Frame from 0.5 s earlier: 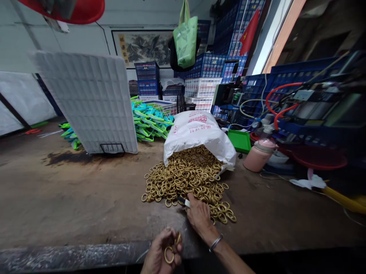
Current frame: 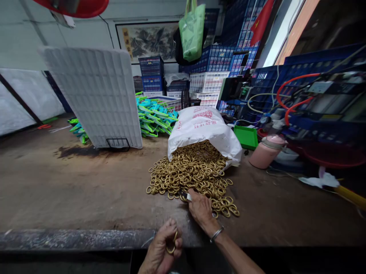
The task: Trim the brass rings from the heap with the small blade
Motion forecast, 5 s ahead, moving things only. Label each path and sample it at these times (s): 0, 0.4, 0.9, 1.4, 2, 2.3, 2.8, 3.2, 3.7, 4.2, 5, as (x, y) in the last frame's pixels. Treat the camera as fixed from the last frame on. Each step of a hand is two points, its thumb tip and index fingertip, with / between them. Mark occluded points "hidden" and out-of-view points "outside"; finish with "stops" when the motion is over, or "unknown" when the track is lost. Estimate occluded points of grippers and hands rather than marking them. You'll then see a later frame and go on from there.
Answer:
small blade with white handle: (188, 196) (195, 204) (197, 205) (194, 207) (195, 211) (192, 219) (188, 222) (189, 200) (190, 200) (190, 207) (185, 208)
small bunch of brass rings: (171, 244) (172, 243) hidden hidden hidden hidden hidden (171, 241) (169, 235) hidden hidden
brass ring: hidden (186, 201) (185, 218) (183, 215) (184, 219) (184, 219) (182, 219) hidden hidden hidden hidden
brass ring: hidden hidden hidden hidden hidden hidden hidden hidden (183, 198) (179, 216) (176, 214)
left hand: (176, 226)/(173, 225) (175, 220)/(174, 223) (184, 219)/(186, 211) (183, 218)/(186, 215) (183, 216)/(185, 229) (183, 215)/(183, 225) (184, 219)/(184, 231) (175, 218)/(178, 227) (173, 215)/(173, 221) (179, 215)/(179, 212) (178, 215)/(178, 220)
right hand: (193, 201)/(189, 197) (192, 204)/(191, 208) (189, 219)/(191, 221) (186, 208)/(187, 215) (187, 211)/(188, 216) (192, 221)/(186, 222) (196, 227)/(188, 220) (190, 202)/(190, 199) (189, 202)/(188, 204) (182, 213)/(184, 217) (178, 210)/(181, 219)

